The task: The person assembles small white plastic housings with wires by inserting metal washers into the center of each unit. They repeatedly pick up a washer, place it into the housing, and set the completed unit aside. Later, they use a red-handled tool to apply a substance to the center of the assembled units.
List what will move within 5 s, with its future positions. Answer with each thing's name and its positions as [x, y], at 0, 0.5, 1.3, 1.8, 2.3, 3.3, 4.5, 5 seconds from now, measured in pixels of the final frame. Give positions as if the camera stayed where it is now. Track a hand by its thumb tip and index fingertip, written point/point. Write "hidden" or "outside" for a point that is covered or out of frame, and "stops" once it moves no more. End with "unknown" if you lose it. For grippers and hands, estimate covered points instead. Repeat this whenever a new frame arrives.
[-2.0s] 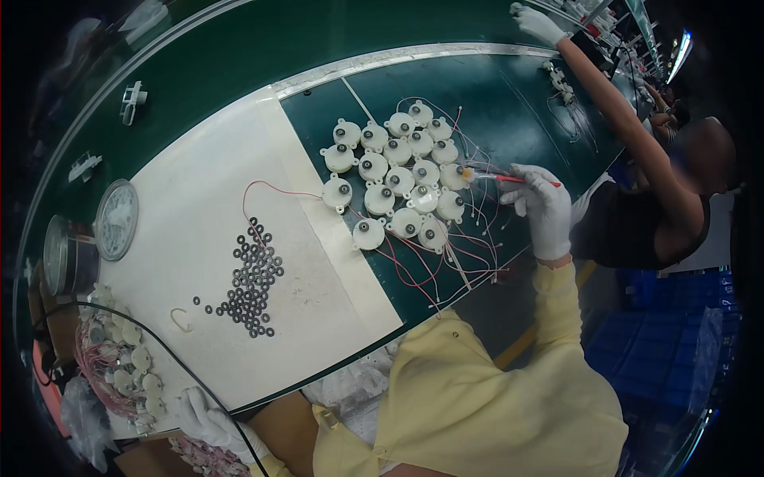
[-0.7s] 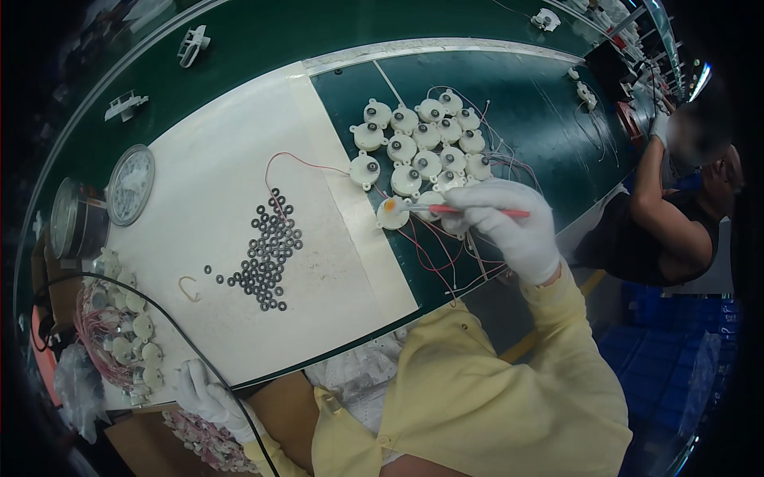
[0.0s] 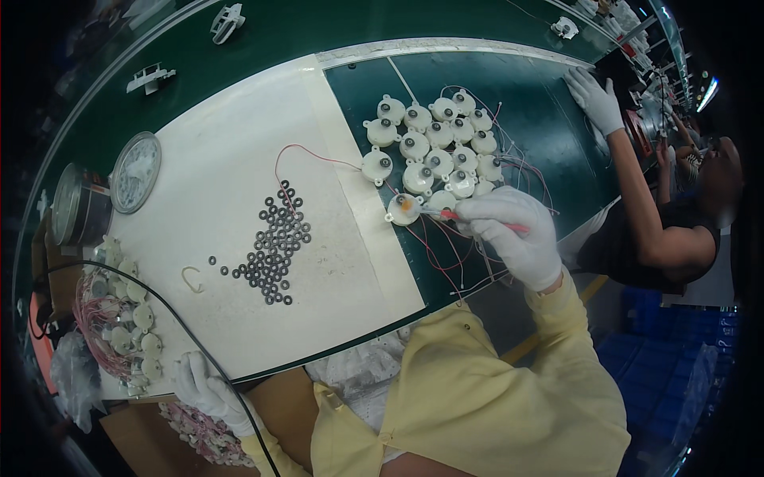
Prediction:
red-handled brush: [460, 217] [499, 221] [502, 225] [510, 235] [507, 245] [527, 211] [527, 222] [524, 214]
right hand: [476, 226]/[461, 209] [514, 232]/[502, 214] [518, 241]/[506, 221] [527, 260]/[513, 241] [535, 271]/[511, 258] [548, 234]/[531, 220] [538, 244]/[529, 230] [541, 239]/[527, 221]

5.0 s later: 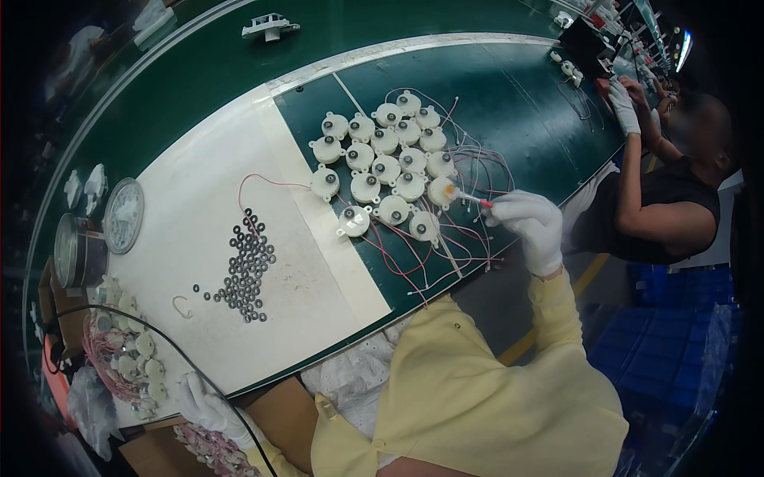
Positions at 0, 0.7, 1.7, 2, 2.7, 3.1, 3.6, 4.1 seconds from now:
red-handled brush: [489, 205] [503, 205] [532, 187] [160, 230] [128, 257] stops
white round motor with wires: [334, 126] [334, 126] [334, 126] [334, 126] [334, 126] [334, 126] [343, 124] [362, 110]
white round motor with wires: [327, 149] [327, 149] [327, 149] [327, 149] [327, 149] [327, 149] [333, 153] [347, 142]
white round motor with wires: [362, 128] [362, 128] [362, 128] [362, 128] [362, 128] [362, 128] [362, 128] [380, 120]
white round motor with wires: [408, 132] [408, 132] [408, 132] [408, 132] [408, 132] [408, 132] [408, 132] [422, 125]
white round motor with wires: [384, 141] [384, 141] [384, 141] [384, 141] [384, 141] [384, 141] [384, 141] [402, 135]
white round motor with wires: [359, 156] [359, 156] [359, 156] [359, 156] [359, 156] [359, 156] [359, 156] [375, 143]
white round motor with wires: [412, 161] [412, 161] [412, 161] [412, 161] [412, 161] [412, 161] [412, 161] [427, 151]
white round motor with wires: [386, 169] [386, 169] [386, 169] [386, 169] [386, 169] [386, 169] [386, 169] [405, 163]
white round motor with wires: [365, 187] [365, 187] [365, 187] [365, 187] [365, 187] [365, 187] [365, 187] [377, 166]
white round motor with wires: [325, 182] [325, 182] [325, 182] [325, 182] [325, 182] [325, 182] [331, 180] [343, 170]
white round motor with wires: [353, 221] [353, 221] [353, 221] [353, 221] [353, 221] [353, 221] [355, 215] [372, 203]
white round motor with wires: [394, 210] [394, 210] [394, 210] [394, 210] [394, 210] [394, 210] [394, 210] [419, 195]
white round motor with wires: [424, 225] [424, 225] [424, 225] [424, 225] [424, 225] [424, 225] [424, 225] [449, 211]
white round motor with wires: [442, 191] [442, 191] [442, 191] [442, 191] [442, 191] [442, 191] [442, 191] [467, 187]
white round motor with wires: [409, 185] [409, 185] [409, 185] [409, 185] [409, 185] [409, 185] [409, 185] [440, 175]
white round motor with wires: [439, 163] [439, 163] [439, 163] [439, 163] [439, 163] [439, 163] [439, 163] [456, 159]
left hand: [204, 395]/[188, 375] [204, 396]/[187, 375] [213, 385]/[196, 371] [221, 387]/[200, 370] [172, 469]/[146, 438] [271, 237]/[258, 156] [333, 212]/[315, 129] [346, 207]/[323, 124]
right hand: [514, 228]/[494, 212] [530, 226]/[510, 210] [550, 221]/[536, 203] [196, 231]/[172, 244] [350, 408]/[279, 368] [335, 337]/[315, 277] [342, 308]/[325, 250] [365, 289]/[343, 240]

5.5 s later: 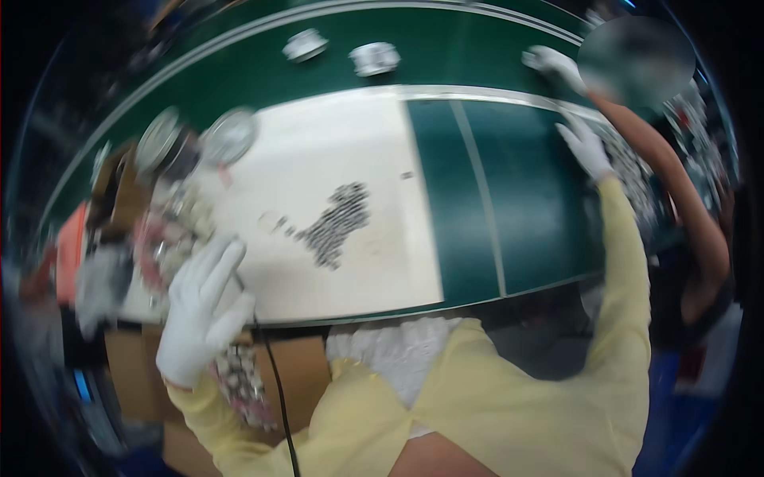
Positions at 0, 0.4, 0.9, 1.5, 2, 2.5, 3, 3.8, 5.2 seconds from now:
pile of black washers: [337, 224] [337, 224] [337, 224] [337, 224] [338, 231] [351, 228] [316, 255] stops
bundle of white motors with pink wires: [171, 238] [171, 238] [171, 238] [171, 238] [171, 238] [171, 238] [174, 255] [166, 292] [168, 271]
left hand: [240, 301]/[230, 245] [246, 281]/[234, 240] [279, 229]/[274, 223] unknown
right hand: [559, 127]/[559, 110] [301, 219]/[278, 193] [404, 117]/[401, 91] [426, 85]/[414, 67] [363, 141]/[349, 143] [382, 141]/[363, 135] [212, 184]/[202, 168] [165, 205]/[168, 204] [160, 239]/[163, 237]

